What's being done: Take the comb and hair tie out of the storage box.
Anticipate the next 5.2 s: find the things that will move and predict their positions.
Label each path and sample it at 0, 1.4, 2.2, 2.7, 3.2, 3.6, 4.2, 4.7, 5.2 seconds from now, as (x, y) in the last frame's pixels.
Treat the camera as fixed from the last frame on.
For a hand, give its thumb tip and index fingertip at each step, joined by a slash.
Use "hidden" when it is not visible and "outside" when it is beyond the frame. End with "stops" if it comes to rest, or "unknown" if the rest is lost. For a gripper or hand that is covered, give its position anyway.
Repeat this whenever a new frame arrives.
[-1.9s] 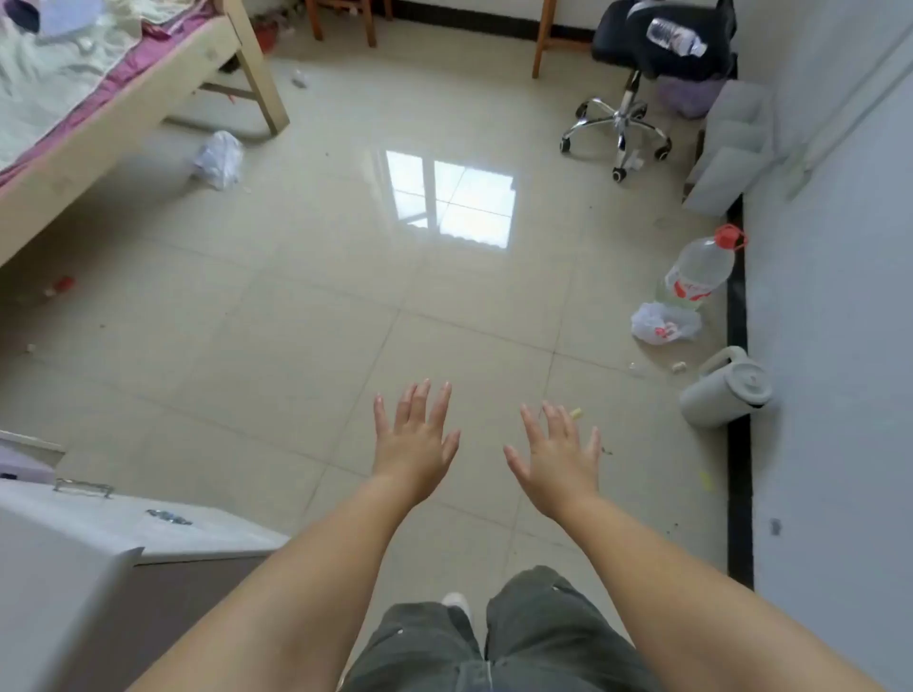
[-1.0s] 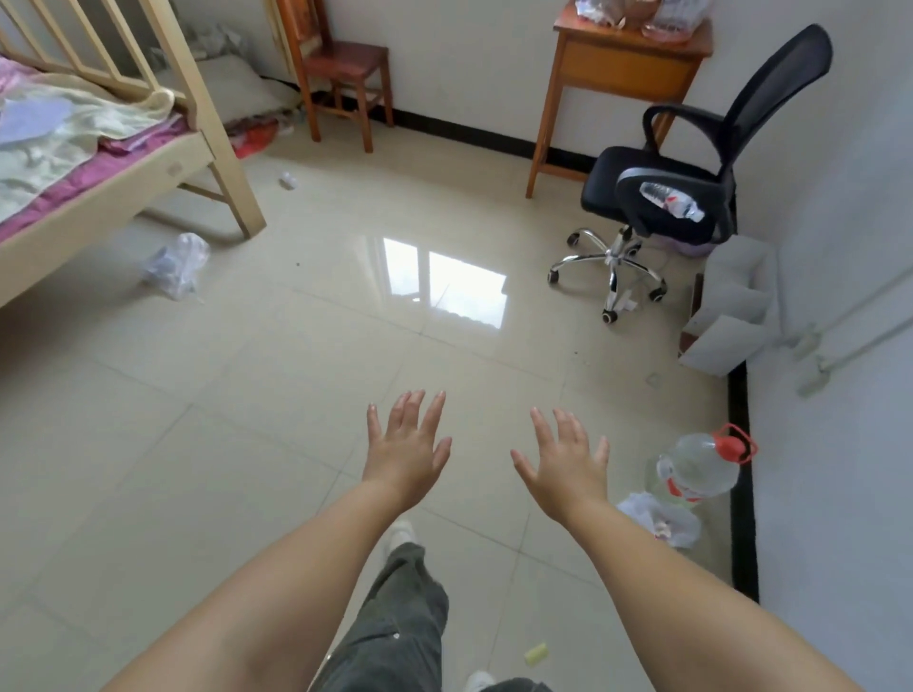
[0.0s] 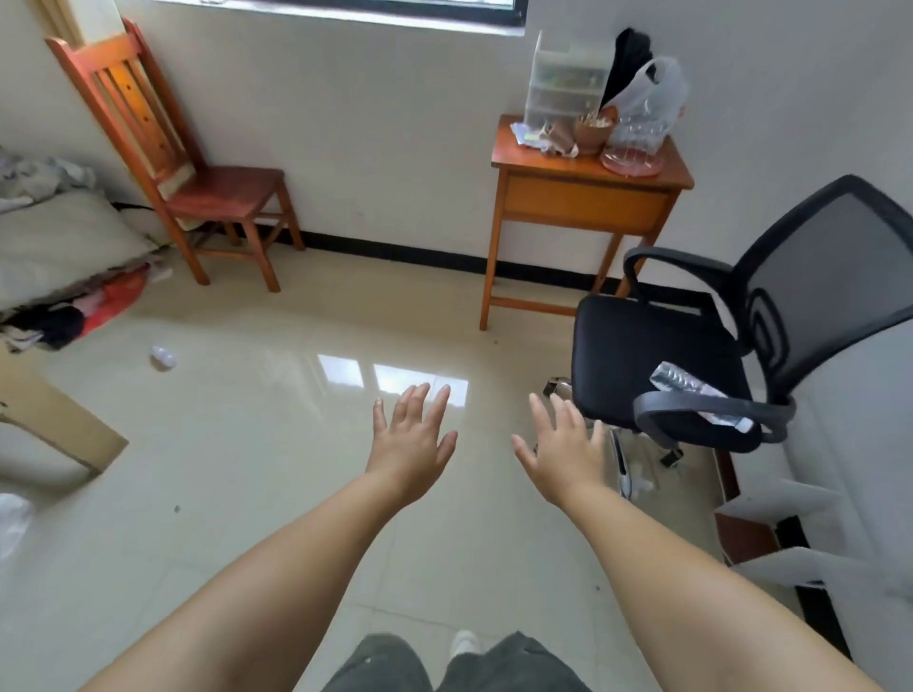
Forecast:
patterned scrunchie with yellow hair tie: hidden hidden (576, 91) (576, 91) (575, 98) (574, 100) (554, 107) (576, 98) (596, 66)
left hand: (448, 430)/(440, 385) (533, 90)/(534, 76) (551, 62)/(554, 68) (548, 63)/(555, 59) (558, 97)/(559, 91) (554, 96)/(553, 100) (554, 92)/(554, 98) (558, 97)/(560, 98) (555, 79)/(550, 83)
right hand: (515, 437)/(536, 396) (559, 96)/(569, 96) (563, 103)/(566, 97) (562, 109)/(561, 100) (582, 89)/(585, 94) (586, 95)/(584, 96) (566, 100)/(568, 104) (585, 92)/(585, 96) (601, 63)/(603, 62)

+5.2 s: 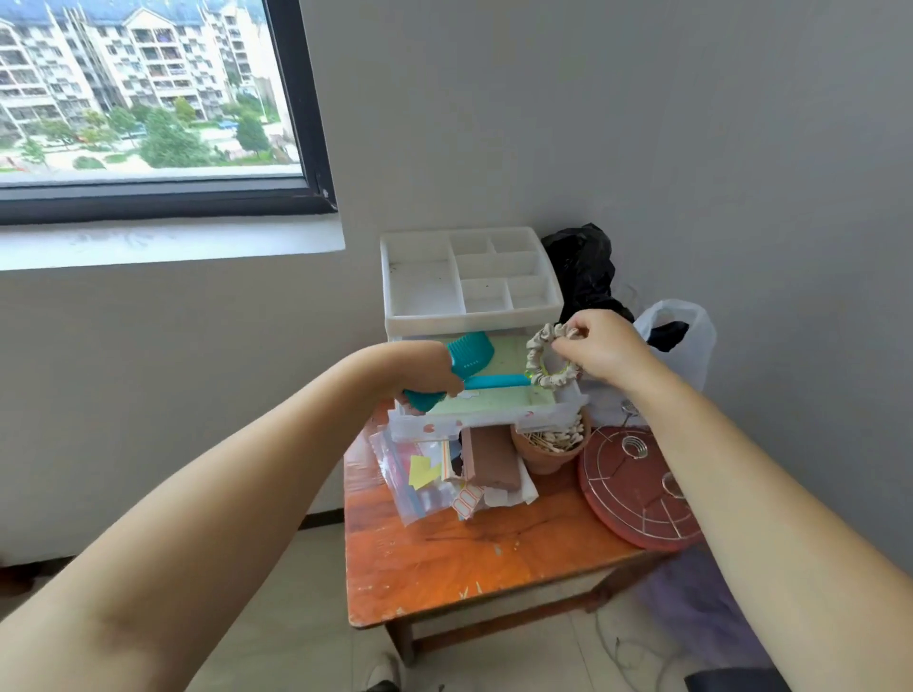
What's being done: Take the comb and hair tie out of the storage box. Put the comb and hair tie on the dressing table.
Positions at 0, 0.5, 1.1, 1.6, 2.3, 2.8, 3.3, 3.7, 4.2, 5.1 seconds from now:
pair of teal combs: (464, 367) (586, 388) outside hidden hidden hidden hidden hidden hidden hidden
patterned scrunchie with yellow hair tie: (552, 355) (680, 441) outside hidden hidden hidden hidden hidden hidden hidden
left hand: (455, 384)/(443, 385) (508, 442)/(528, 408) outside unknown
right hand: (559, 343)/(569, 352) (667, 453)/(678, 455) outside unknown

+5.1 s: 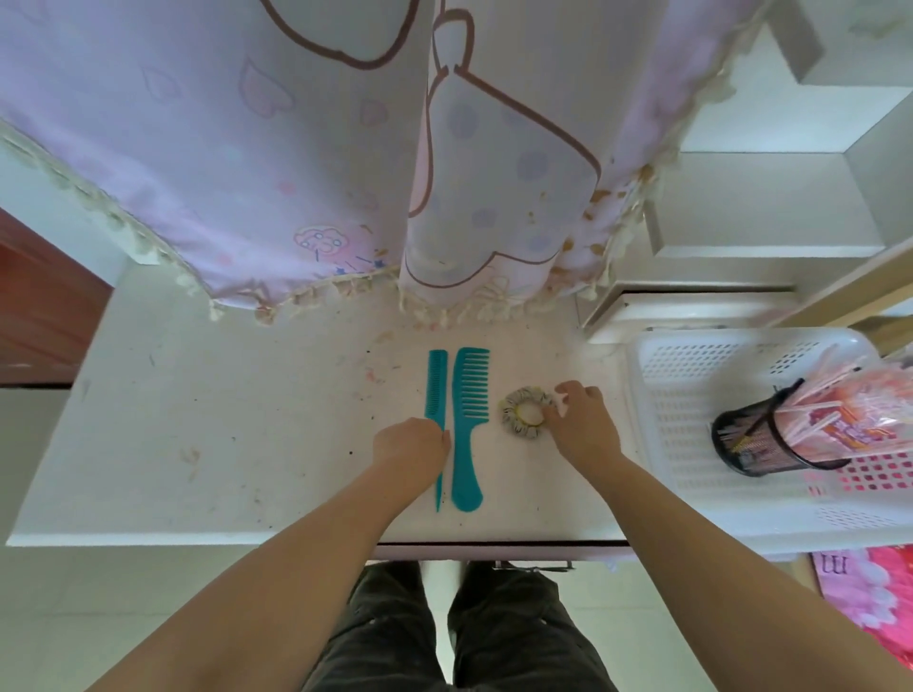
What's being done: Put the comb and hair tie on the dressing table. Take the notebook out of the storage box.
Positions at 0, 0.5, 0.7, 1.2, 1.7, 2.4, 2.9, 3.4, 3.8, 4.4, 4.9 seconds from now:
left hand: (445, 422)/(429, 448) (395, 425)/(363, 379) (319, 532)/(256, 498) outside unknown
right hand: (545, 401)/(557, 386) (458, 411)/(448, 364) (396, 496)/(371, 448) outside unknown

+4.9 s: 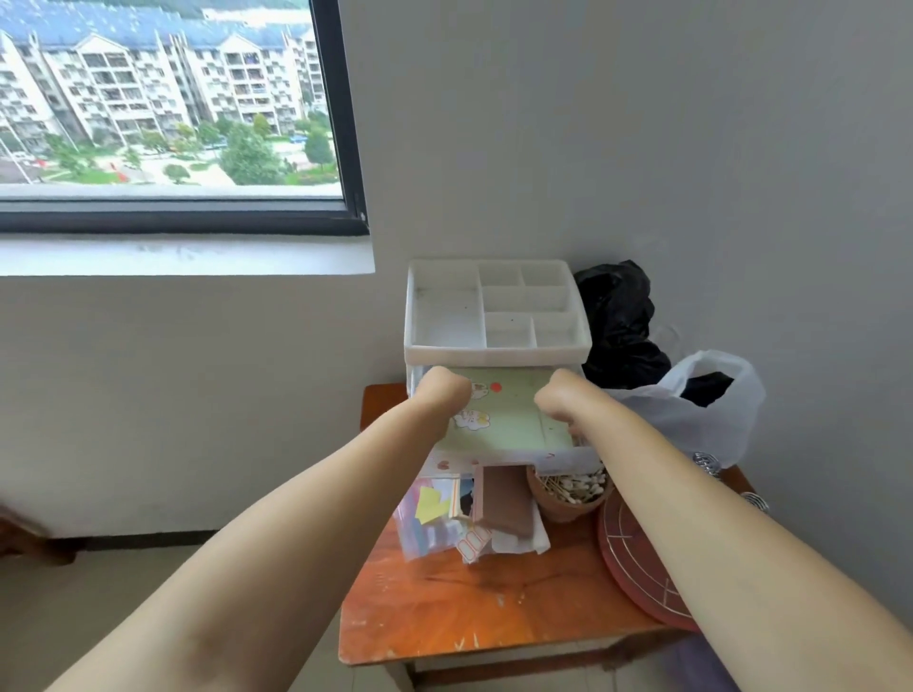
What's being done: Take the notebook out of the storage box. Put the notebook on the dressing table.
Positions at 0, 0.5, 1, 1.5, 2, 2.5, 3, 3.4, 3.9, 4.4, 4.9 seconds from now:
green cartoon notebook: (502, 408) (509, 393) (517, 468) (498, 472) (479, 408) (556, 497) outside hidden hidden hidden hidden
translucent plastic drawer: (502, 427) (502, 427) (502, 427) (497, 406) (498, 372) (480, 378) hidden hidden hidden hidden hidden
left hand: (451, 379)/(448, 382) (463, 390)/(461, 390) (457, 479)/(472, 464) (441, 475)/(453, 461) (437, 398)/(445, 393) (513, 457)/(517, 464) outside unknown
right hand: (551, 401)/(550, 414) (573, 392)/(572, 401) (569, 443)/(558, 437) (551, 462)/(546, 443) (532, 388)/(526, 379) (626, 500)/(614, 493) outside unknown

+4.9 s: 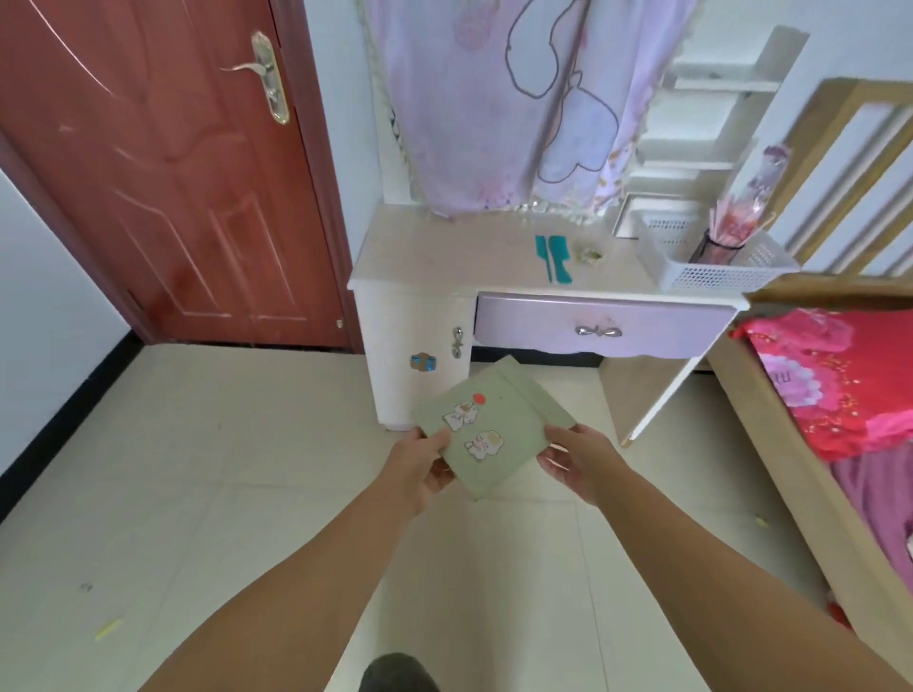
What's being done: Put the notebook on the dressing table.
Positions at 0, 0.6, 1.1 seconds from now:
green cartoon notebook: (494, 425) (493, 275) (504, 249)
left hand: (450, 435)/(453, 419) (463, 270)/(469, 268) (479, 245)/(480, 247)
right hand: (542, 435)/(542, 426) (522, 259)/(516, 265) (526, 244)/(520, 246)

